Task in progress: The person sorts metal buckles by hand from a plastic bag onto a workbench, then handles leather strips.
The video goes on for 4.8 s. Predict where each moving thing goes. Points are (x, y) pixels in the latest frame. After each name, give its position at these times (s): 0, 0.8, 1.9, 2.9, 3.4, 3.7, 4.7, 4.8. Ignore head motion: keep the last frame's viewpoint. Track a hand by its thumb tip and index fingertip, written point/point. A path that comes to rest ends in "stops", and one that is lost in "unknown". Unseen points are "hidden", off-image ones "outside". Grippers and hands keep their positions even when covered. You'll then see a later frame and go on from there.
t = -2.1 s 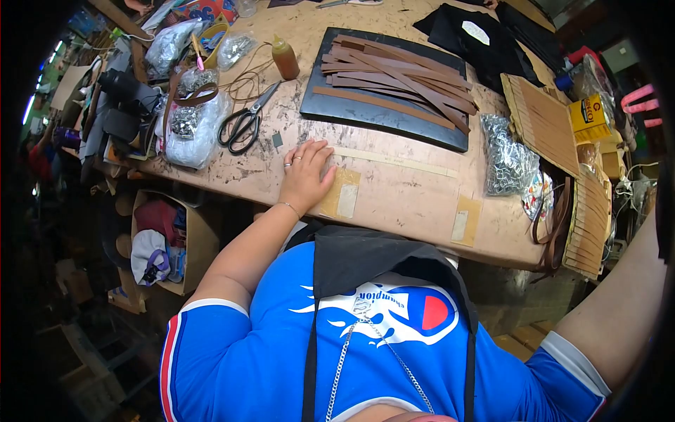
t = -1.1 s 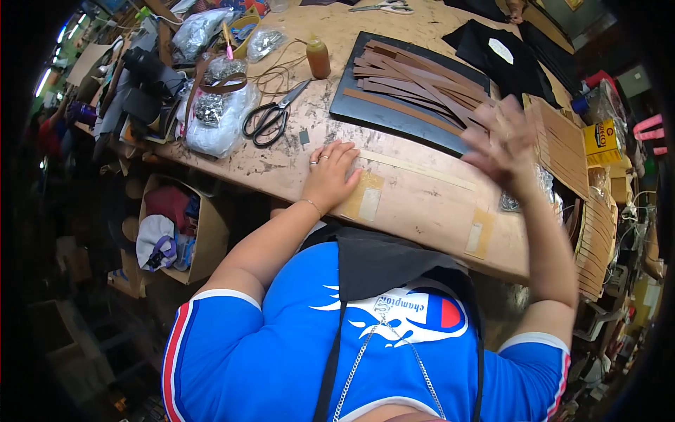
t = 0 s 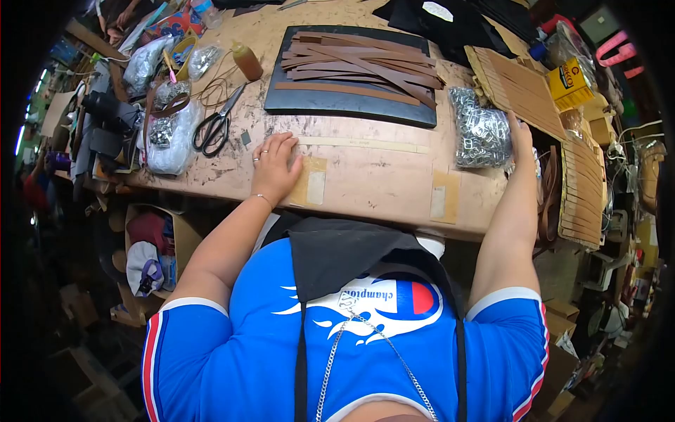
clear plastic bag of metal buckles: (481, 133) (464, 160) (370, 188) (349, 198) (338, 197) (341, 206) (371, 191) (401, 185)
left hand: (299, 159)/(295, 140) (308, 126)/(300, 118) (364, 209)/(359, 208) (339, 188)/(335, 188) (323, 179)/(319, 175) (313, 180)/(334, 179) (363, 134)/(361, 135) (412, 111)/(412, 112)
right hand: (511, 111)/(517, 119) (502, 161)/(520, 169) (391, 208)/(389, 206) (367, 199)/(373, 200) (383, 214)/(363, 195) (382, 201)/(361, 189) (462, 168)/(454, 162) (498, 155)/(491, 151)

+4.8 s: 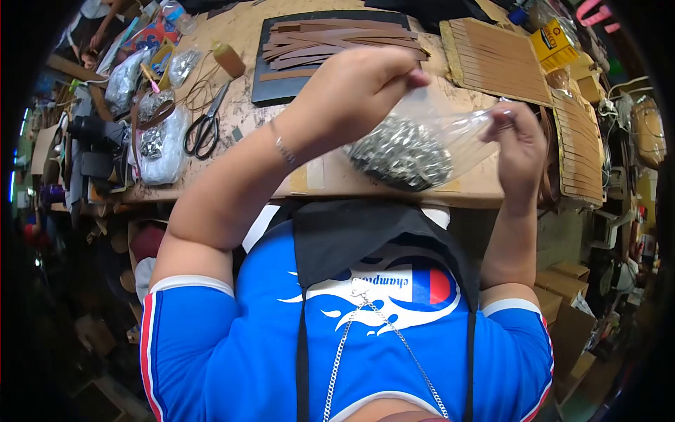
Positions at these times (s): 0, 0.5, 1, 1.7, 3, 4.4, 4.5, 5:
clear plastic bag of metal buckles: (406, 150) (493, 103) (496, 100) stops
handful of square metal buckles: hidden hidden hidden hidden (350, 125) (300, 140) stops
left hand: (405, 78)/(405, 79) (504, 45)/(493, 45) (503, 64)/(497, 57) (466, 86)/(468, 64) (311, 126)/(308, 112) (272, 148)/(257, 124) (278, 148)/(265, 124) (276, 147)/(264, 126)
right hand: (495, 113)/(488, 110) (549, 89)/(543, 93) (548, 71)/(550, 73) (475, 101)/(483, 71) (352, 136)/(345, 121) (412, 129)/(406, 121) (395, 137)/(385, 130) (392, 151)/(389, 146)

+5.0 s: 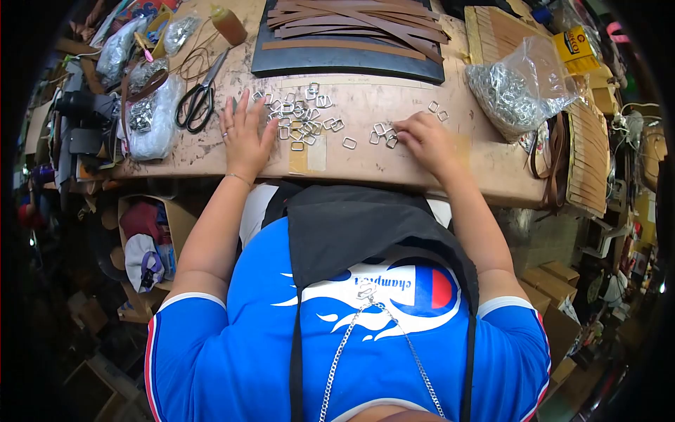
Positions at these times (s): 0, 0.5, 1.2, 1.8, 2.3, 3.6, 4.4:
right hand: (402, 136)/(400, 130) (416, 124)/(415, 117) (353, 140)/(346, 130) (335, 121)/(334, 108) (341, 125)/(345, 118) (318, 105)/(317, 98) (320, 128)/(324, 122)

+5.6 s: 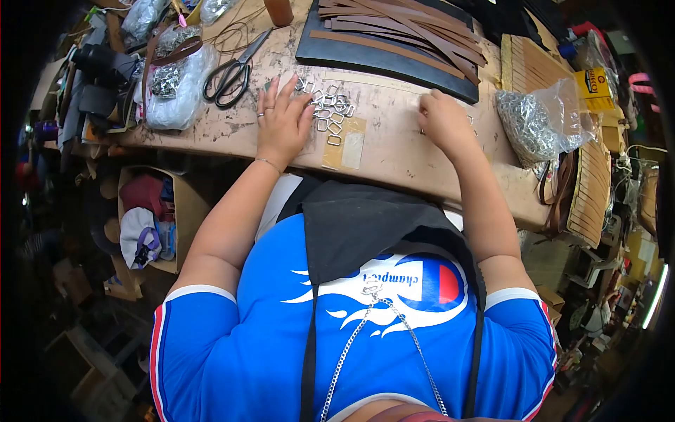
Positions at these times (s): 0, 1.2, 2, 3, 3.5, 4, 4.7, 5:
small pile of square metal buckles: hidden (446, 124) (472, 131) (486, 145) stops
left hand: (309, 109)/(309, 96) (310, 110)/(308, 98) (310, 111)/(309, 98) (293, 109)/(302, 95) (295, 109)/(304, 96) (289, 108)/(298, 93) (293, 106)/(301, 94) (301, 107)/(304, 96)
right hand: (422, 115)/(424, 108) (443, 124)/(457, 106) (457, 127)/(463, 120) (351, 119)/(344, 111) (350, 139)/(340, 130) (335, 142)/(330, 131) (338, 110)/(338, 104) (373, 125)/(389, 127)

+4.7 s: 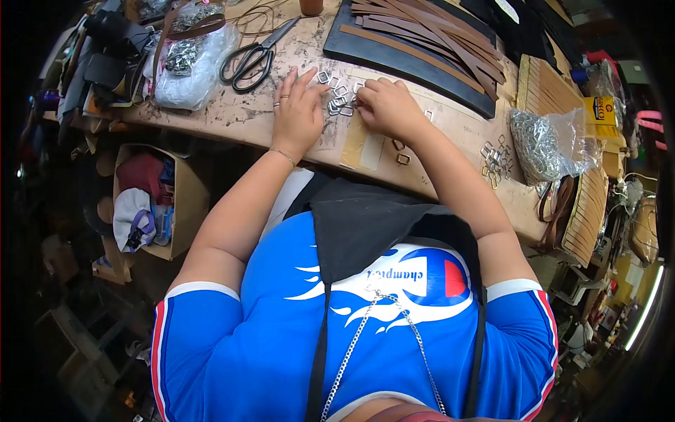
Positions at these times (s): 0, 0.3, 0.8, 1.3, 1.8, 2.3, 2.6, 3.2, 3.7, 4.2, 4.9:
clear plastic bag of metal buckles: (550, 145) (550, 145) (550, 145) (550, 145) (550, 145) (550, 145) (550, 145) (550, 145) (545, 147) (561, 158) (561, 158)
square metal buckle: hidden hidden hidden hidden hidden hidden hidden hidden hidden (571, 136) (354, 82)
left hand: (317, 99)/(326, 88) (325, 101)/(329, 90) (331, 109)/(323, 100) (340, 112)/(332, 99) (322, 97)/(322, 83) (308, 93)/(315, 80) (308, 93)/(315, 79) (329, 98)/(323, 78) (328, 98)/(323, 77) (326, 97)/(323, 77) (336, 88)/(359, 89)
right hand: (361, 109)/(362, 102) (396, 129)/(410, 132) (379, 119)/(382, 112) (344, 93)/(343, 89) (362, 107)/(361, 98) (365, 118)/(360, 102) (336, 103)/(341, 86) (445, 119)/(442, 109) (548, 132)/(551, 129) (572, 128)/(571, 129) (358, 79)/(359, 81)

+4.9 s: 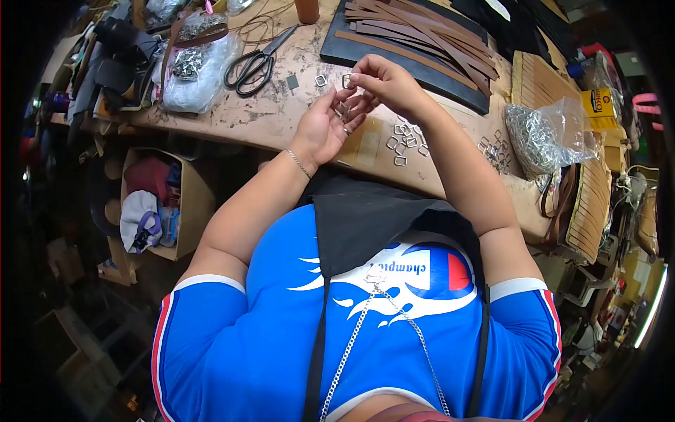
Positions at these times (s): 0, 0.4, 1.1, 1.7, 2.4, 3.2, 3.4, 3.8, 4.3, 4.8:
cluster of square metal buckles: (406, 140) (406, 140) (406, 140) (442, 134) (441, 122) (447, 118) (447, 118) (447, 118) (447, 118) hidden
square metal buckle: (321, 80) (321, 80) (359, 109) hidden hidden hidden hidden hidden hidden hidden
handful of square metal buckles: hidden hidden hidden hidden hidden hidden hidden (564, 115) (470, 63) (309, 107)
left hand: (332, 89)/(354, 90) (392, 110)/(403, 105) (344, 119)/(349, 106) (443, 169)/(455, 135) (448, 136)/(452, 123) (521, 168)/(527, 137) (530, 169)/(527, 137) (526, 167)/(524, 141) (362, 72)/(370, 64) (317, 121)/(293, 80)
right hand: (350, 79)/(352, 81) (480, 85)/(482, 85) (414, 131)/(409, 122) (549, 128)/(550, 126) (528, 129)/(540, 108) (540, 122)/(541, 111) (535, 124)/(536, 117) (558, 124)/(561, 106) (463, 83)/(462, 60) (305, 111)/(299, 91)

